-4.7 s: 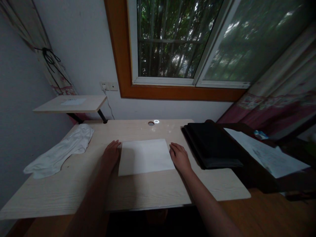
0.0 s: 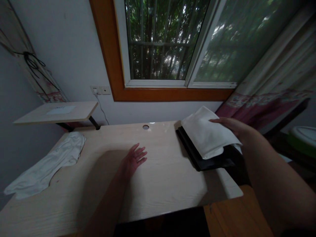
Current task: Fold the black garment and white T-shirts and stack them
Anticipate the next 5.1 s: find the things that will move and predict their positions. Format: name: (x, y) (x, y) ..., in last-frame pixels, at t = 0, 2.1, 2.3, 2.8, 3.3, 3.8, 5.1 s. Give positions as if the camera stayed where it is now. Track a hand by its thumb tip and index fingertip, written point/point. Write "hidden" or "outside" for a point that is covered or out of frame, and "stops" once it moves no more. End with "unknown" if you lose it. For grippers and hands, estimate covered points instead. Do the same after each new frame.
crumpled white T-shirt: (49, 166) (49, 166) (49, 166) (49, 166) (49, 166) (49, 166) (57, 162)
left hand: (135, 151)/(138, 144) (137, 153)/(141, 148) (137, 153)/(141, 148) (136, 151)/(141, 148) (135, 150)/(141, 147) (137, 151)/(141, 148) (79, 159)/(75, 152)

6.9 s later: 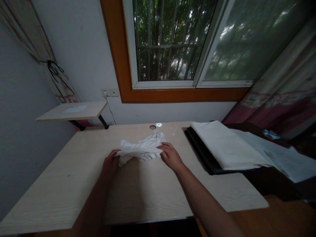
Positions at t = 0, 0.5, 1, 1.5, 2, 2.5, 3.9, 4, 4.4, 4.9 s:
crumpled white T-shirt: (142, 149) (143, 161) (142, 164) (142, 164) (141, 163) (140, 165) (165, 162) (165, 162) (160, 175) (144, 146)
left hand: (119, 156)/(121, 152) (121, 153)/(122, 155) (119, 152)/(121, 156) (118, 155)/(119, 159) (117, 152)/(118, 156) (118, 154)/(118, 159) (144, 172)/(149, 171) (141, 165)/(146, 163) (149, 155)/(152, 147) (128, 147)/(125, 145)
right hand: (161, 152)/(156, 150) (164, 148)/(164, 153) (168, 147)/(167, 150) (169, 148)/(171, 156) (168, 146)/(163, 147) (152, 165)/(145, 155) (175, 141)/(176, 137) (174, 141)/(174, 138) (167, 146)/(163, 144) (163, 148)/(163, 145)

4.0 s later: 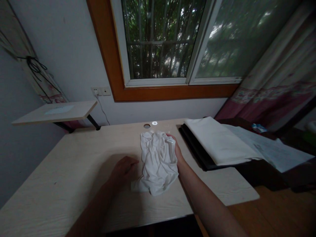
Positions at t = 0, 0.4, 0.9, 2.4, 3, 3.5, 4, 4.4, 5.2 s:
crumpled white T-shirt: (157, 162) (152, 178) (136, 147) (143, 155) (139, 168) (141, 168) (138, 164) (139, 173) (147, 166)
left hand: (134, 166)/(139, 164) (143, 155)/(146, 146) (120, 148)/(117, 146) (110, 144)/(111, 139) (119, 146)/(122, 142) (130, 158)/(132, 153) (121, 145)/(117, 146) (133, 161)/(134, 160) (140, 159)/(143, 151)
right hand: (168, 139)/(167, 136) (161, 144)/(157, 142) (157, 147)/(156, 144) (178, 141)/(177, 140) (163, 148)/(161, 139) (174, 142)/(176, 135) (167, 145)/(166, 138) (146, 160)/(142, 147) (158, 151)/(160, 145)

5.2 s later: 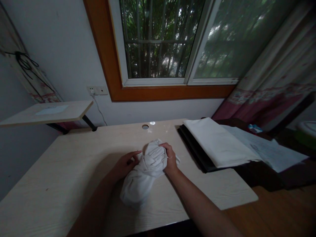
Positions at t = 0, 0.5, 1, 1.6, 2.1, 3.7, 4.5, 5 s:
crumpled white T-shirt: (146, 170) (139, 166) (137, 160) (140, 170) (139, 147) (136, 152) (138, 153) (137, 165)
left hand: (138, 162)/(142, 153) (118, 149)/(119, 150) (107, 145)/(102, 140) (120, 163)/(120, 160) (102, 137)/(99, 139) (102, 157)/(105, 154) (113, 171)/(118, 171) (102, 162)/(108, 171)
right hand: (157, 154)/(159, 147) (164, 145)/(164, 141) (163, 144)/(163, 137) (161, 152)/(161, 154) (169, 118)/(167, 118) (170, 148)/(168, 149) (163, 155)/(164, 159) (167, 149)/(163, 152)

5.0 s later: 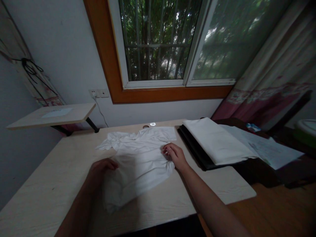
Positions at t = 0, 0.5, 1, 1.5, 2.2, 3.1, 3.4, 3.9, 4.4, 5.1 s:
crumpled white T-shirt: (139, 163) (140, 167) (140, 173) (139, 179) (139, 185) (140, 184) (141, 182) (140, 176) (140, 177) (129, 177)
left hand: (107, 161)/(112, 169) (118, 165)/(121, 168) (116, 162)/(121, 157) (116, 163)/(119, 167) (111, 160)/(110, 166) (115, 160)/(116, 156) (114, 159)/(114, 157) (114, 140)/(116, 141) (126, 151)/(128, 147) (113, 151)/(112, 143)
right hand: (168, 148)/(165, 151) (162, 155)/(161, 162) (162, 152)/(159, 156) (165, 150)/(163, 152) (166, 148)/(167, 153) (151, 148)/(153, 147) (155, 141)/(156, 142) (158, 137)/(157, 137) (158, 140)/(157, 136) (165, 148)/(163, 144)

